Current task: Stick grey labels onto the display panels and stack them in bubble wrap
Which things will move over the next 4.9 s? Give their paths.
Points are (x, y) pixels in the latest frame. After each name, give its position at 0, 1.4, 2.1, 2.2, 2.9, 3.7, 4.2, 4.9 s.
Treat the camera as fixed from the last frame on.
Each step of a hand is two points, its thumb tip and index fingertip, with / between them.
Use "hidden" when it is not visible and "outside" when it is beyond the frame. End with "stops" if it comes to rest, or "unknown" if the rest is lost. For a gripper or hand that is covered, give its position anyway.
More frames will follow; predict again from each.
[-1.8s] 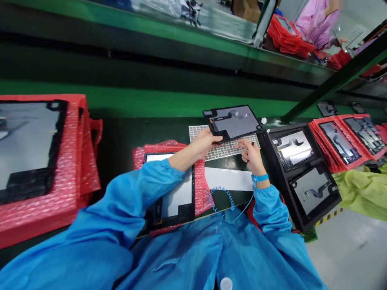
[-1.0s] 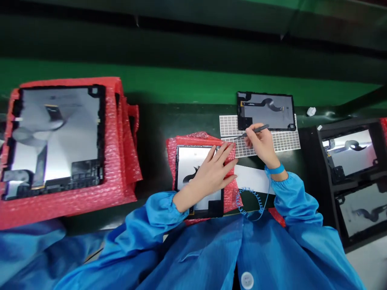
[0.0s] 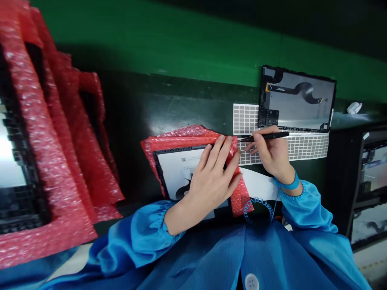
black tweezers: (265, 137) (253, 161) (249, 167) (250, 166) (327, 193) (320, 187) (321, 186) (211, 181)
left hand: (239, 171)/(239, 151) (228, 197)/(226, 180) (227, 195)/(227, 178) (227, 195)/(226, 177) (276, 227)/(281, 207) (277, 210)/(281, 185) (279, 213)/(282, 184) (186, 204)/(188, 199)
right hand: (254, 137)/(255, 136) (245, 159)/(246, 160) (239, 167)/(241, 165) (238, 167)/(240, 165) (330, 189)/(321, 187) (318, 185)/(311, 181) (321, 184)/(313, 181) (196, 182)/(206, 174)

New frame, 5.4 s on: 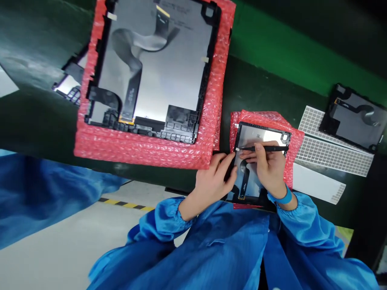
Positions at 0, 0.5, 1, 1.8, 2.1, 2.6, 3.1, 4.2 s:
display panel with flex cable: (259, 164) (259, 164) (259, 164) (259, 164) (260, 167) (238, 122) (152, 72) (152, 72)
black tweezers: (264, 148) (264, 147) (263, 147) (293, 150) (312, 147) (337, 150) (354, 146) (315, 139)
red bubble wrap sleeve: (264, 160) (264, 160) (264, 160) (264, 160) (265, 163) (241, 107) (162, 76) (162, 76)
left hand: (233, 166)/(234, 153) (235, 167)/(235, 149) (233, 164)/(232, 151) (229, 162)/(227, 158) (236, 165)/(231, 168) (197, 105)/(156, 19) (135, 52)/outside (289, 174)/(287, 151)
right hand: (255, 145)/(255, 145) (254, 145)/(254, 145) (255, 144)/(254, 145) (289, 142)/(281, 146) (316, 140)/(303, 143) (349, 145)/(326, 141) (366, 142)/(342, 141) (316, 133)/(305, 137)

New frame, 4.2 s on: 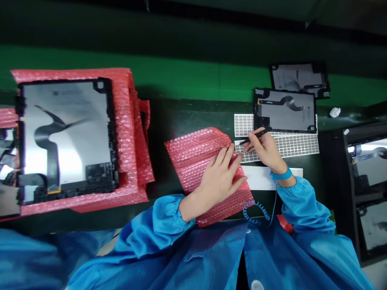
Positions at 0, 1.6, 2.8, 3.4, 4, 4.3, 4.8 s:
display panel with flex cable: (299, 79) hidden (221, 168) stops
black tweezers: (255, 137) (287, 135) (269, 153) (264, 156) (264, 156) (292, 151) (319, 170)
right hand: (249, 133)/(249, 137) (296, 125)/(280, 129) (264, 150)/(262, 151) (259, 154)/(258, 156) (258, 154)/(257, 156) (287, 147)/(281, 148) (316, 166)/(310, 168)

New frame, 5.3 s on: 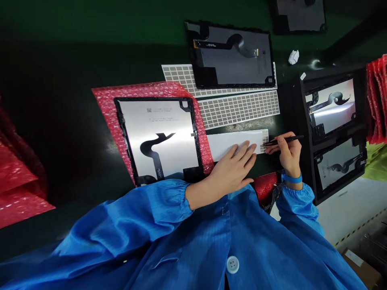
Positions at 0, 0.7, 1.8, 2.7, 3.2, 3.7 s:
display panel with flex cable: (160, 141) (160, 141) (160, 141) (176, 144) outside outside
black tweezers: (283, 141) (288, 138) (104, 105) (151, 103) (211, 93) (229, 115)
red bubble wrap sleeve: (156, 135) (156, 135) (156, 135) (175, 143) outside outside
left hand: (253, 179)/(255, 155) (253, 181)/(255, 156) (126, 150)/(128, 137) (126, 148)/(129, 154) unknown
right hand: (279, 136)/(277, 140) (289, 132)/(284, 137) (125, 108)/(142, 115) (164, 99)/(177, 110) (225, 82)/(216, 92) (213, 109)/(216, 109)

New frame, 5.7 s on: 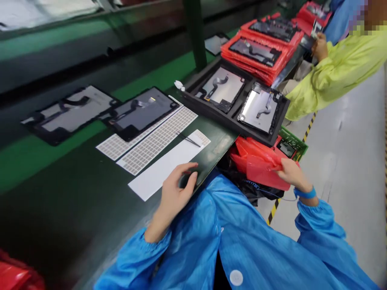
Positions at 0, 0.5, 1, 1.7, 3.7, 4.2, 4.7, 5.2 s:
display panel with flex cable: (71, 113) (71, 113) (71, 113) (28, 117) hidden hidden (177, 154) (114, 216)
bunch of red bubble wrap sleeves: (261, 163) (232, 72) (162, 167) (162, 173) (124, 193) (155, 186) (120, 204) (128, 205)
right hand: (276, 169)/(272, 168) (253, 108)/(264, 81) (152, 145)/(159, 134) (159, 127)/(169, 120) unknown

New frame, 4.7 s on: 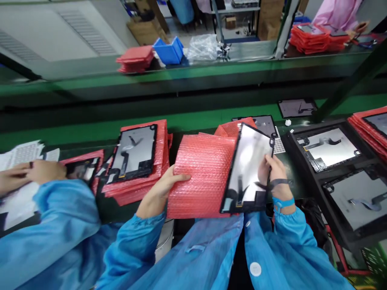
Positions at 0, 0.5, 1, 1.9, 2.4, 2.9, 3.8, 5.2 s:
display panel with flex cable: (249, 170) (200, 182) (209, 177) (222, 171) (228, 175) (202, 169) (192, 163) (192, 163)
black tweezers: (265, 167) (265, 167) hidden hidden hidden (251, 161) (241, 144) (247, 140)
bunch of red bubble wrap sleeves: (204, 175) (208, 179) (197, 179) (231, 172) (232, 175) (209, 171) (205, 172) (205, 172)
right hand: (264, 156)/(263, 154) (222, 163)/(222, 159) (254, 132)/(257, 133) (262, 144)/(262, 150) (248, 159)/(253, 164) (250, 164)/(254, 158) (244, 137)/(243, 140) (239, 143)/(239, 143)

